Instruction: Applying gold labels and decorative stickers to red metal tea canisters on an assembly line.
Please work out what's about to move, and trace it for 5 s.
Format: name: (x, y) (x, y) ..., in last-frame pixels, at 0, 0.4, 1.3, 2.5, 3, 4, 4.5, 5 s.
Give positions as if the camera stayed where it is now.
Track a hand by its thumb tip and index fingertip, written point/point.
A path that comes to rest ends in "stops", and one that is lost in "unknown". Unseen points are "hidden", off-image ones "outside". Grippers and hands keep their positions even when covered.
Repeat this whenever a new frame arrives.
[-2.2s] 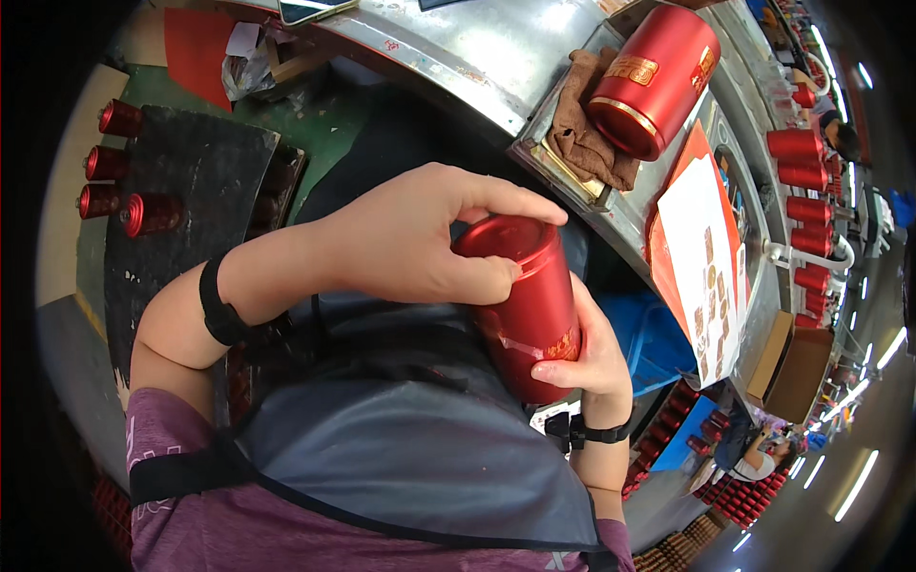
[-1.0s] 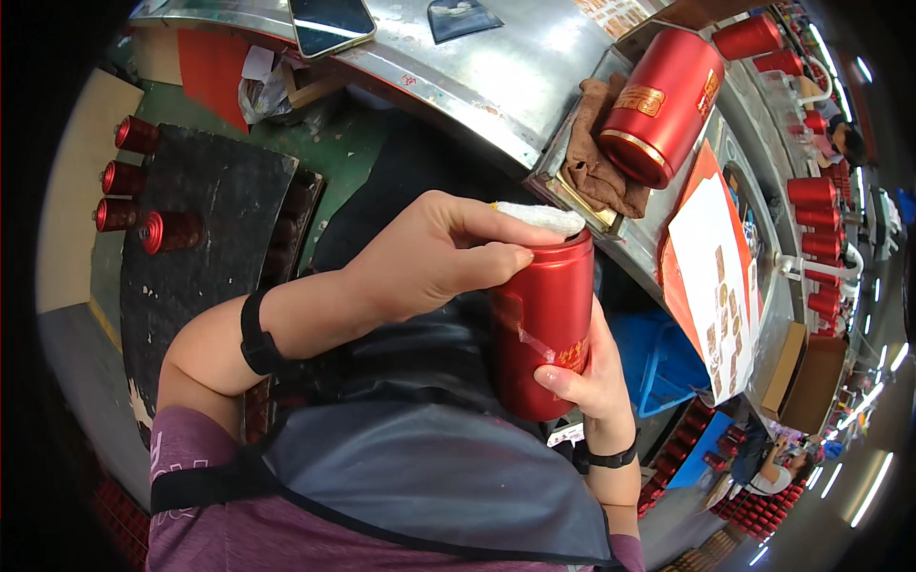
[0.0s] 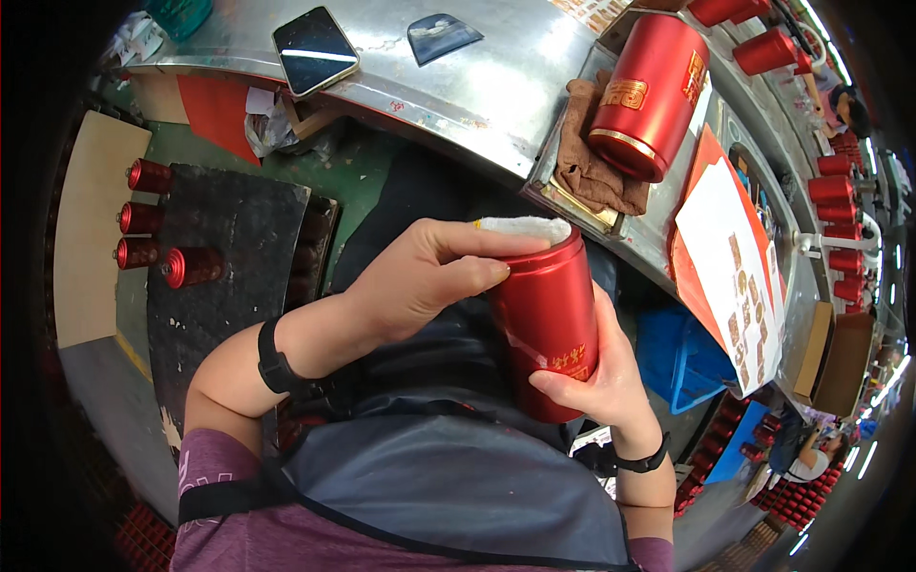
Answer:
red metal canister with gold labels: (548, 323) (543, 325) (503, 331) (500, 337) (502, 345) (497, 348) (514, 377) (506, 356)
left hand: (503, 273)/(542, 247) (491, 273)/(528, 262) (421, 315)/(496, 258) (431, 327)/(488, 264) (438, 330)/(487, 281) (432, 340)/(478, 282) (445, 407)/(520, 334) (436, 368)/(501, 291)
right hand: (530, 383)/(568, 269) (531, 387)/(561, 272) (509, 402)/(531, 286) (507, 401)/(525, 292) (505, 400)/(527, 300) (515, 402)/(523, 309) (537, 434)/(520, 318) (513, 418)/(519, 325)

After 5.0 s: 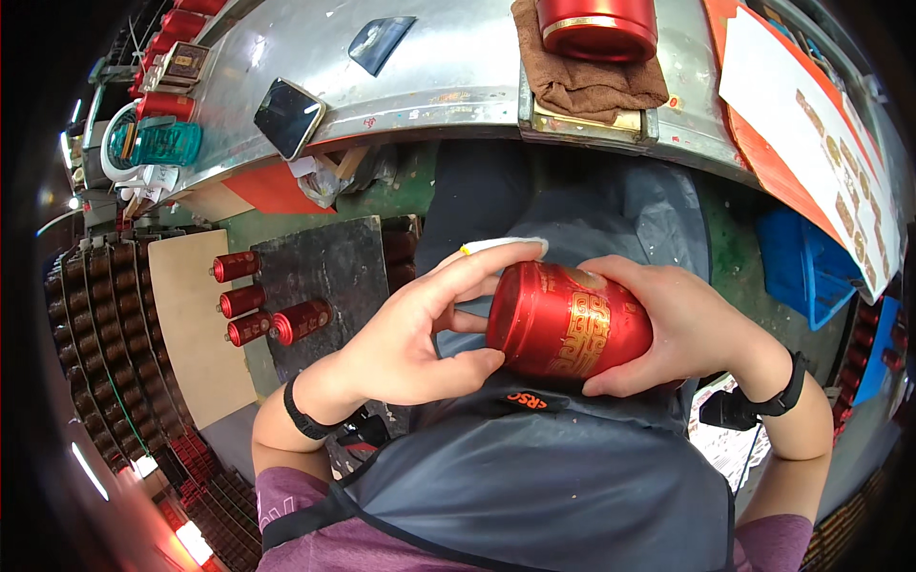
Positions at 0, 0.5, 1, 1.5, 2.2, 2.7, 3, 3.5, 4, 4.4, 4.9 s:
red metal canister with gold labels: (570, 323) (570, 317) (565, 327) (564, 329) (564, 331) (562, 335) (560, 335) (559, 341) stops
left hand: (486, 355)/(538, 253) (490, 350)/(539, 244) (496, 349)/(536, 256) (488, 349)/(532, 257) (490, 357)/(537, 259) (486, 357)/(537, 260) (486, 365)/(540, 265) (488, 368)/(535, 270) (490, 367)/(535, 277) stops

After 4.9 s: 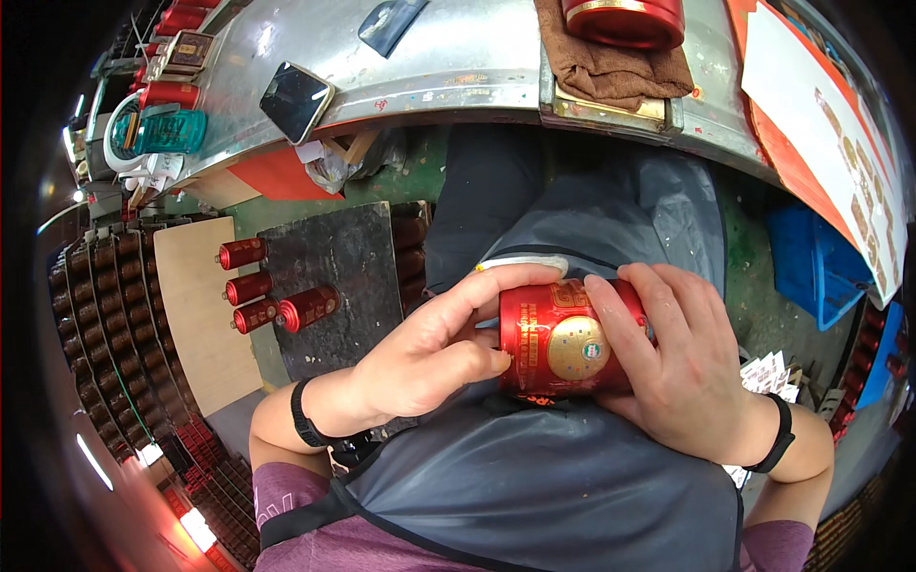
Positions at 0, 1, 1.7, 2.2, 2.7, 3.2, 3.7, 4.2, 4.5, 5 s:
red metal canister with gold labels: (575, 337) (574, 337) (575, 337) (575, 333) (575, 332) (577, 330) (596, 329) (581, 349) (574, 332) (584, 333)
left hand: (499, 358)/(559, 270) (504, 355)/(551, 265) (509, 380)/(550, 275) (510, 375)/(550, 268) (501, 377)/(551, 265) (507, 369)/(554, 260) (539, 370)/(585, 289) (460, 263)/(479, 241) (480, 282)/(491, 248) (551, 399)/(567, 278)
right hand: (610, 383)/(596, 288) (611, 387)/(596, 287) (610, 391)/(595, 286) (613, 387)/(597, 276) (613, 388)/(598, 275) (612, 383)/(602, 272) (617, 394)/(616, 264) (611, 395)/(601, 280) (612, 380)/(594, 273) (631, 384)/(604, 259)

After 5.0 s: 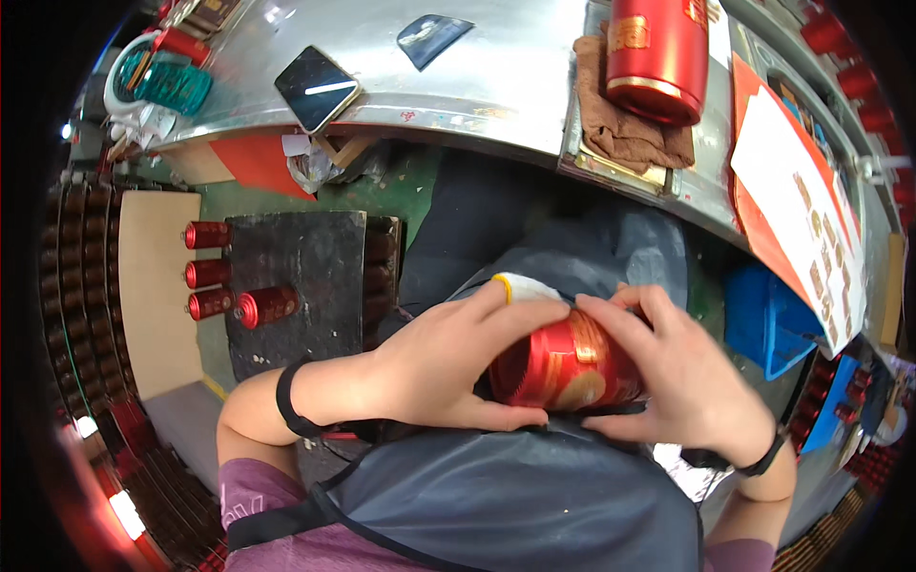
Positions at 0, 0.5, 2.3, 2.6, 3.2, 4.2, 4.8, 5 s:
red metal canister with gold labels: (568, 360) (567, 344) (567, 353) (573, 353) (574, 353) (581, 384) stops
left hand: (533, 418)/(560, 310) (490, 320)/(543, 279) (497, 369)/(534, 280) (498, 372)/(531, 284) (505, 368)/(549, 286) (517, 433)/(564, 321) (516, 400)/(561, 314) (521, 389)/(557, 319)
right hand: (603, 410)/(593, 296) (587, 402)/(592, 303) (586, 406)/(596, 312) (594, 402)/(602, 309) (595, 407)/(601, 311) (609, 422)/(596, 322) (606, 421)/(609, 328) (610, 419)/(610, 333)

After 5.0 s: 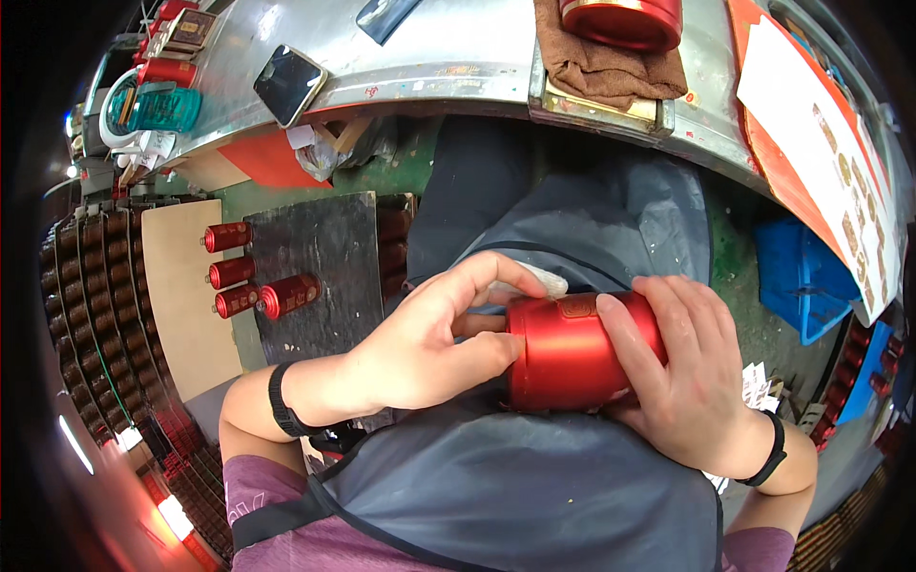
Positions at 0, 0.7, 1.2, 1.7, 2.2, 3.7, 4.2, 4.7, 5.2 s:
red metal canister with gold labels: (584, 352) (592, 352) (590, 348) (608, 347) (585, 337) hidden hidden hidden hidden
left hand: (510, 364)/(549, 285) (507, 366)/(563, 293) (482, 315)/(504, 302) (463, 320)/(466, 293) (464, 394)/(458, 313) (615, 117)/(585, 112) (667, 103)/(633, 93) (683, 104)/(648, 89) (682, 86)/(646, 73)
right hand: (620, 396)/(607, 299) (622, 393)/(615, 304) (602, 374)/(592, 312) (600, 372)/(605, 304) (581, 365)/(591, 293) (740, 288)/(735, 287) (740, 308)/(743, 307) (736, 301)/(733, 299) (731, 320)/(734, 323)

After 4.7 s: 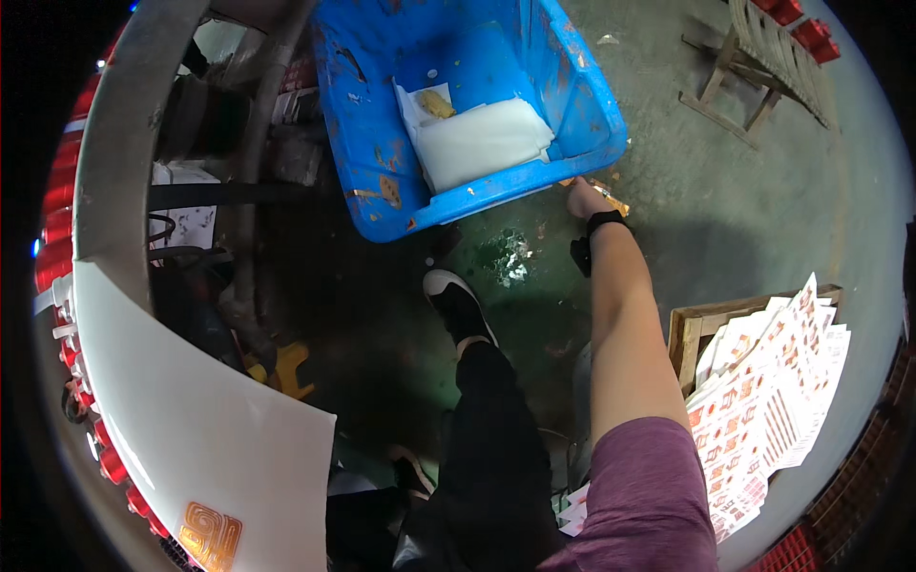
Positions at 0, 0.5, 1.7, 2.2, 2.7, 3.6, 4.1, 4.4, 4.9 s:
gold decal strip on clear film: (600, 190) (590, 190) (617, 187) outside (144, 537) (125, 395) hidden hidden hidden
right hand: (573, 191)/(572, 187) (602, 200)/(608, 187) (607, 180)/(608, 173) (645, 361)/(627, 324) (149, 499)/(143, 468) (119, 348)/(124, 333) (127, 291)/(153, 222) (211, 444)/(178, 346) (212, 444)/(198, 400)

